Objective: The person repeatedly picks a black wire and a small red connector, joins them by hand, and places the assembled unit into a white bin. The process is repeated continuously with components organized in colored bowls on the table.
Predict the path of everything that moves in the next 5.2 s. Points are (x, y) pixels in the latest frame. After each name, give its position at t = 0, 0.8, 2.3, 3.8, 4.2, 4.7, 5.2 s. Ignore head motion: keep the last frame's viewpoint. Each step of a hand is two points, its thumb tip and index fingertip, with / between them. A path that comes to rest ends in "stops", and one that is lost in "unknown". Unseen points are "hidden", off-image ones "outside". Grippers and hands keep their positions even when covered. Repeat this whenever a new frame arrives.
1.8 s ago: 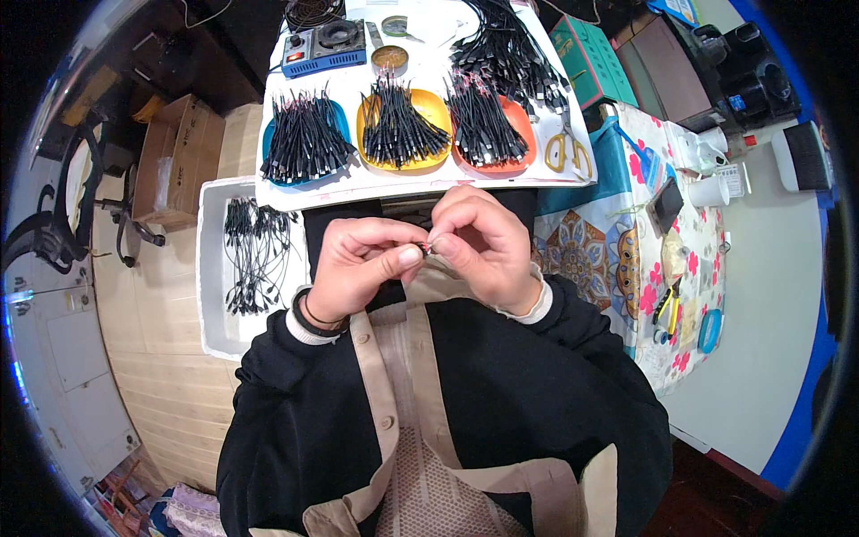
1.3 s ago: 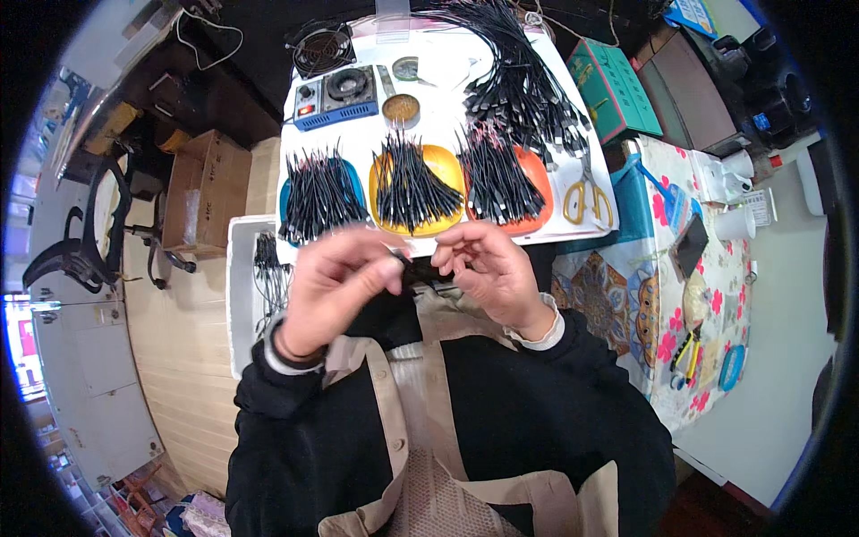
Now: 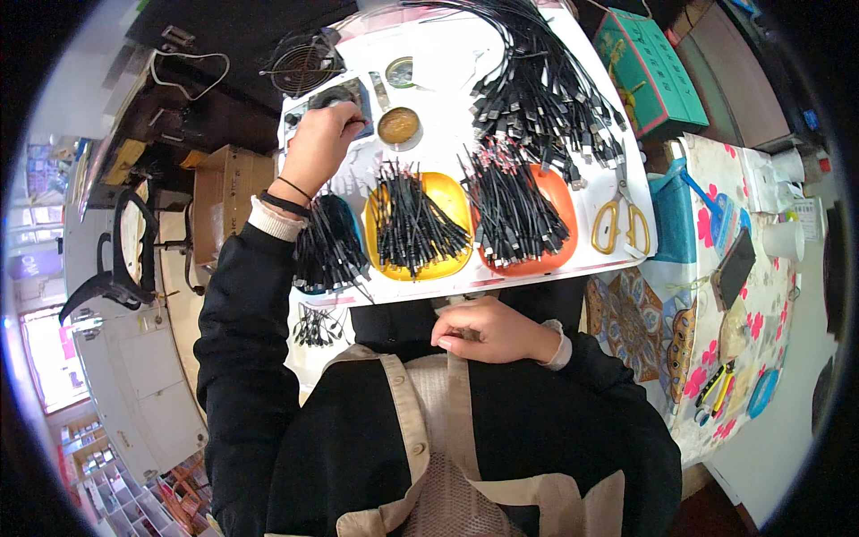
black cable bundle: (360, 125) (330, 106) (276, 275) hidden hidden hidden hidden
black cable bundle: hidden hidden hidden (385, 323) (388, 327) (406, 346) (411, 345)
left hand: (361, 126)/(356, 122) (322, 107)/(320, 103) (265, 248)/(255, 240) (356, 305)/(382, 298) (375, 334)/(396, 323) (398, 349)/(417, 346) (395, 350)/(417, 352)
right hand: (445, 347)/(439, 342) (444, 343)/(445, 335) (427, 361)/(432, 355) (404, 352)/(417, 349) (412, 353)/(423, 344) (423, 349)/(412, 318) (424, 343)/(420, 322)

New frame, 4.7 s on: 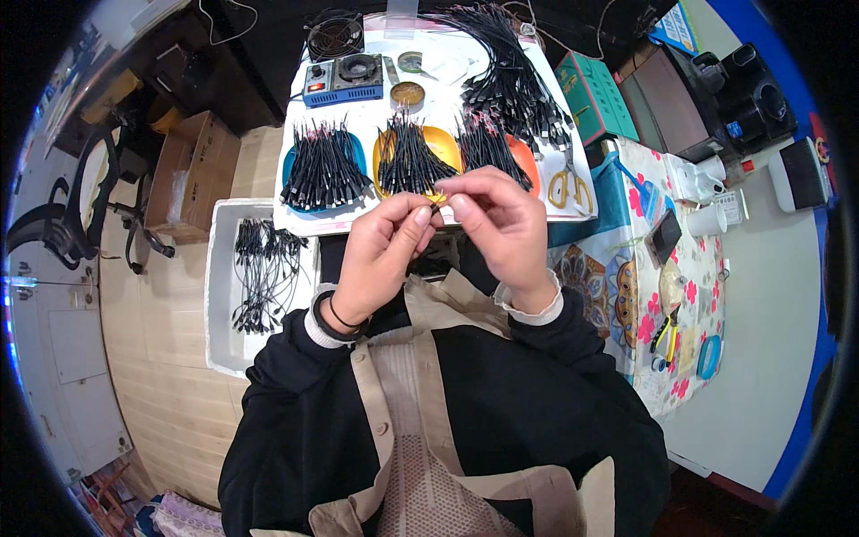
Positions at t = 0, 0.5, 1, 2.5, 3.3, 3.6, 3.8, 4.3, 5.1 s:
black cable bundle: (435, 208) (438, 209) (440, 220) (434, 197) (430, 198) (440, 203) (442, 205) (443, 204) (424, 162)
left hand: (427, 212)/(438, 218) (426, 211)/(440, 220) (424, 222)/(441, 238) (419, 175)/(437, 173) (426, 208)/(433, 195) (431, 209)/(441, 199) (432, 213)/(448, 210) (440, 210)/(448, 219) (418, 161)/(439, 156)
right hand: (457, 201)/(447, 179) (454, 202)/(447, 192) (454, 205)/(444, 196) (453, 215)/(458, 215) (441, 198)/(445, 189) (453, 193)/(447, 192) (456, 196)/(446, 196) (499, 125)/(496, 126) (502, 94)/(507, 91)

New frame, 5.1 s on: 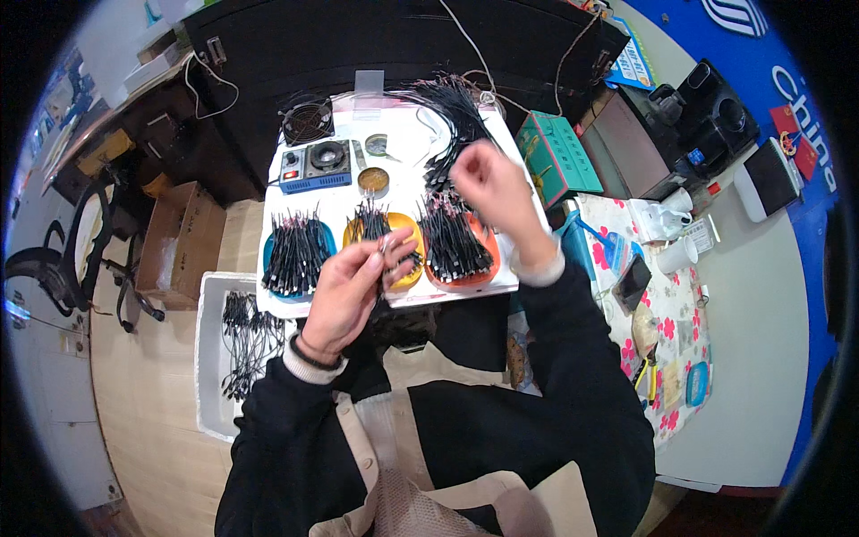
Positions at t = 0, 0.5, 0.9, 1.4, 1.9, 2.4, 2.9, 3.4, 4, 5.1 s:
black cable bundle: (383, 255) (356, 306) (385, 349) (405, 294) (409, 310) (411, 321) (403, 315) (402, 321) (404, 345) (411, 344)
long black USB cable: (459, 181) (393, 325) (400, 308) hidden hidden hidden hidden hidden hidden hidden
left hand: (377, 255)/(395, 249) (346, 306)/(361, 306) (376, 347)/(389, 351) (400, 302)/(406, 289) (401, 316)/(416, 311) (406, 327)/(417, 319) (399, 320)/(409, 318) (401, 328)/(408, 329) (398, 348)/(405, 351) (401, 356)/(405, 338)
right hand: (456, 177)/(461, 174) (398, 330)/(397, 323) (419, 274)/(407, 264) (411, 294)/(418, 290) (423, 299)/(413, 292) (417, 308)/(407, 287) (408, 303)/(404, 281) (405, 310)/(410, 323) (420, 352)/(412, 333) (419, 345)/(419, 344)

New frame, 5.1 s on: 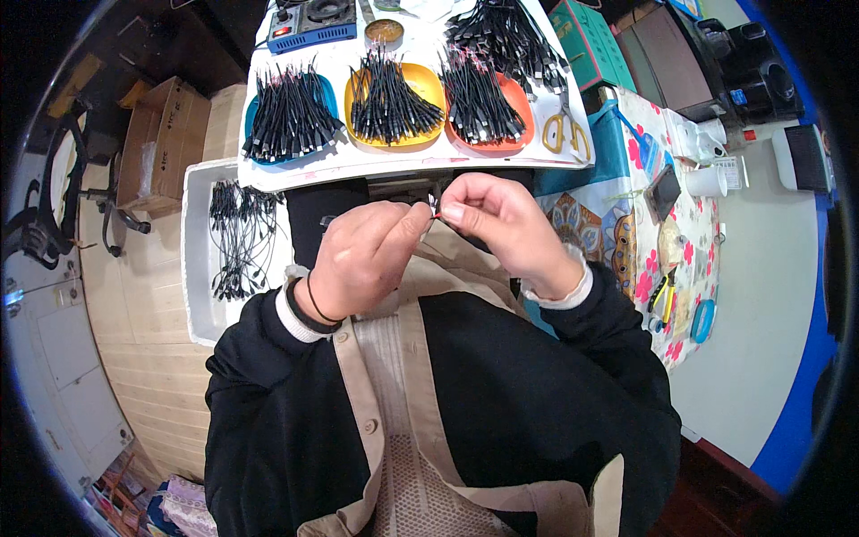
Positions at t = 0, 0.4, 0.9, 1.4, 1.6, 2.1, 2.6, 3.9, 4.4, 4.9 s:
black cable bundle: (434, 212) (421, 235) (406, 238) (427, 233) (424, 233) (422, 234) (418, 236) (383, 35) (386, 37) (324, 9)
left hand: (419, 228)/(427, 204) (411, 237)/(424, 235) (396, 242)/(404, 233) (411, 240)/(417, 230) (413, 236)/(415, 228) (412, 234)/(415, 223) (409, 226)/(427, 224) (378, 35)/(379, 31) (381, 37)/(382, 34) (321, 10)/(321, 7)
right hand: (444, 214)/(443, 214) (440, 238)/(440, 221) (448, 230)/(443, 196) (431, 226)/(432, 237) (445, 228)/(444, 223) (441, 230)/(432, 232) (433, 229)/(437, 213) (405, 225)/(390, 206) (405, 220)/(392, 204) (405, 215)/(398, 208)

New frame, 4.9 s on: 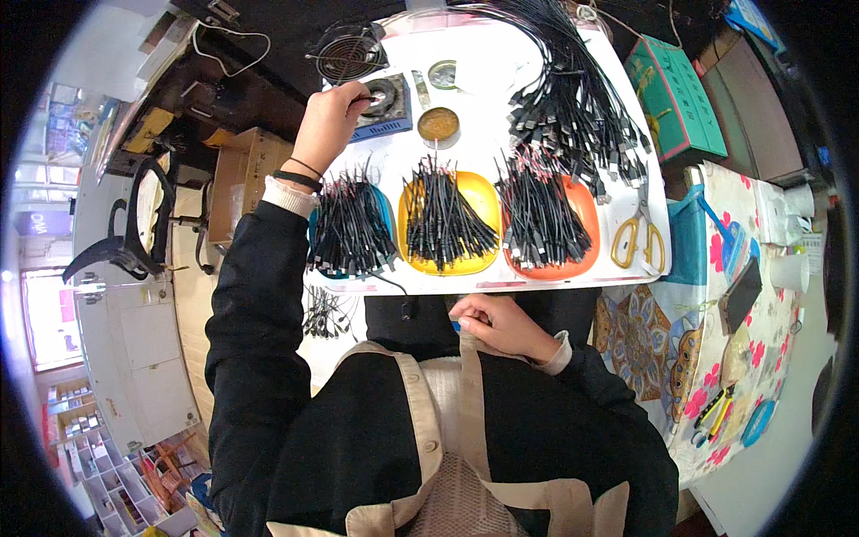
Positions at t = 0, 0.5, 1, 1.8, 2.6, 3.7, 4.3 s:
black cable bundle: (370, 101) (367, 99) (367, 94) (231, 295) hidden hidden hidden
black cable bundle: hidden hidden hidden hidden (345, 201) (387, 328) (411, 360)
left hand: (367, 102)/(367, 98) (358, 97)/(359, 94) (359, 95)/(361, 91) (231, 302)/(231, 297) (347, 198)/(337, 199) (374, 338)/(393, 331) (400, 367)/(417, 357)
right hand: (462, 323)/(458, 314) (463, 325)/(458, 316) (467, 325)/(464, 317) (443, 353)/(444, 348) (430, 348)/(431, 339) (412, 324)/(408, 297) (411, 341)/(406, 331)

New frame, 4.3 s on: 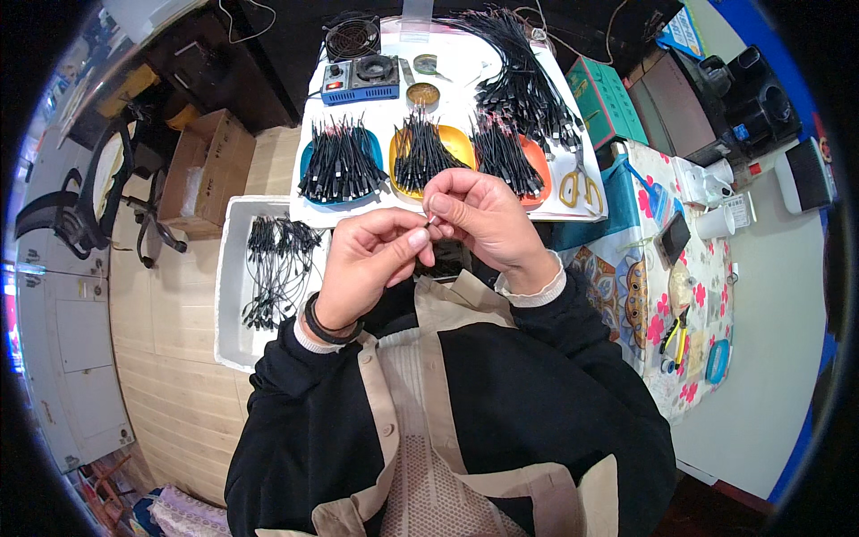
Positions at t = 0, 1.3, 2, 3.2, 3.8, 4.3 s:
black cable bundle: (429, 224) (393, 198) (436, 209) (452, 216) (450, 200) (433, 175)
left hand: (420, 231)/(434, 223) (388, 194)/(398, 187) (429, 201)/(438, 192) (443, 222)/(453, 215) (447, 200)/(451, 204) (430, 178)/(440, 174)
right hand: (435, 197)/(425, 199) (439, 141)/(442, 147) (454, 193)/(452, 191) (463, 206)/(457, 207) (524, 149)/(529, 153) (502, 159)/(509, 161)

